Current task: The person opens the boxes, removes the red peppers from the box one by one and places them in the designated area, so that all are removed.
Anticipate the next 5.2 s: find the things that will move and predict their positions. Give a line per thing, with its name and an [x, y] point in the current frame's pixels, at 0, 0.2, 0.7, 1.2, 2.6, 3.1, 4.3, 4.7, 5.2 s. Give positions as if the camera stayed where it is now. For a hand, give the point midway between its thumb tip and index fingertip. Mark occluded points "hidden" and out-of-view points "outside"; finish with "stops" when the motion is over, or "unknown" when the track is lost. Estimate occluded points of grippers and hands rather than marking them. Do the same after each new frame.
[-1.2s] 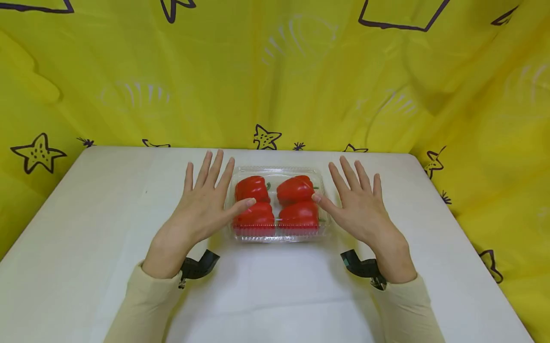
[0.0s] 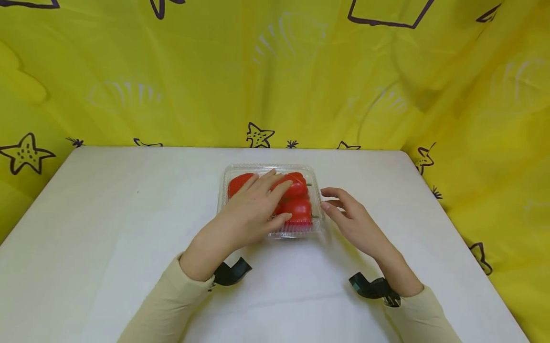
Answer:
clear plastic clamshell box: [271, 200] [271, 200] [269, 202] [269, 201] [271, 200] [271, 199] [278, 193] stops
left hand: [295, 201] [315, 208] [331, 225] [331, 229] [330, 218] [319, 214] [272, 196] stops
right hand: [325, 198] [328, 200] [331, 210] [329, 221] stops

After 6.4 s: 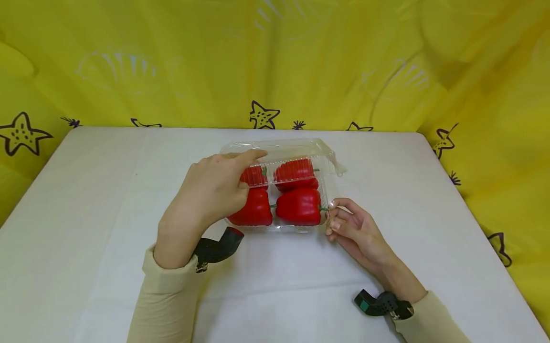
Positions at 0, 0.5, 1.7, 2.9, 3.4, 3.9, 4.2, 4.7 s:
clear plastic clamshell box: [277, 187] [273, 184] [279, 178] [272, 197] [261, 193] stops
red bell pepper: [299, 207] [299, 207] [299, 207] [299, 207] [299, 207] [299, 207] [299, 207] [285, 226]
left hand: [258, 170] [234, 131] [226, 116] [248, 206] [240, 213] [238, 212] unknown
right hand: [335, 217] [331, 218] [341, 226] [339, 241] [323, 236] [334, 206] [318, 194] [282, 227]

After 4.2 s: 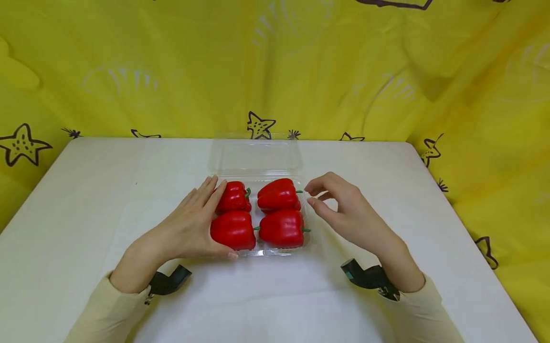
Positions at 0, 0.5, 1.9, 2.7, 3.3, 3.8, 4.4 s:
red bell pepper: [282, 229] [281, 226] [279, 219] [287, 217] [285, 213] [298, 194] [325, 172]
right hand: [312, 199] [279, 231] [281, 226] [286, 222] [284, 218] [297, 195] [327, 172]

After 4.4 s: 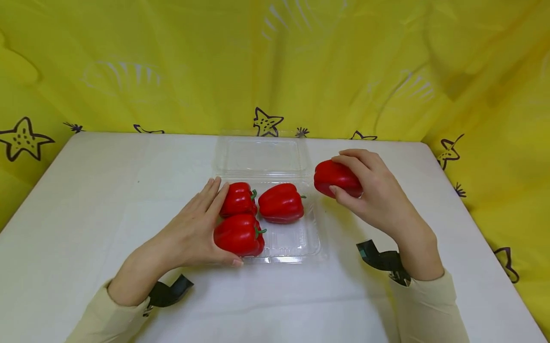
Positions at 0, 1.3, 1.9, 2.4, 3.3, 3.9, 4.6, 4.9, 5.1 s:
right hand: [339, 176] [344, 183] [340, 175] [340, 178] [334, 173] [311, 186] [289, 201] [282, 211] [281, 213]

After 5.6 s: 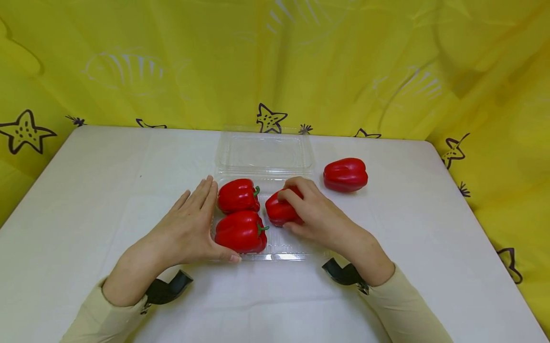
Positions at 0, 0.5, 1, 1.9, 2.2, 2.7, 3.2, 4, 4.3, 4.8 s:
red bell pepper: [286, 207] [288, 211] [294, 201] [344, 175] [362, 168] [388, 161] [397, 164] [395, 174] [392, 177] [390, 178]
right hand: [285, 214] [284, 215] [293, 203] [346, 175] [362, 168] [388, 159] [398, 162] [395, 173] [391, 175] [389, 179]

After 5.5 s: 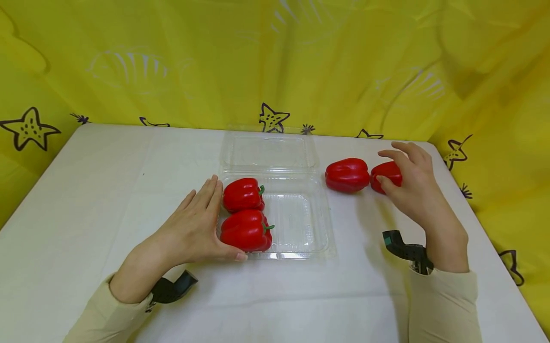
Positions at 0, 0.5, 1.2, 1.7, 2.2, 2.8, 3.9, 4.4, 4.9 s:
red bell pepper: [246, 231] [246, 231] [246, 231] [246, 231] [246, 231] [246, 231] [245, 231] [251, 231] [286, 229]
right hand: [384, 169] [370, 168] [348, 174] [325, 184] [302, 196] [276, 214] [253, 234] [258, 233] [285, 231]

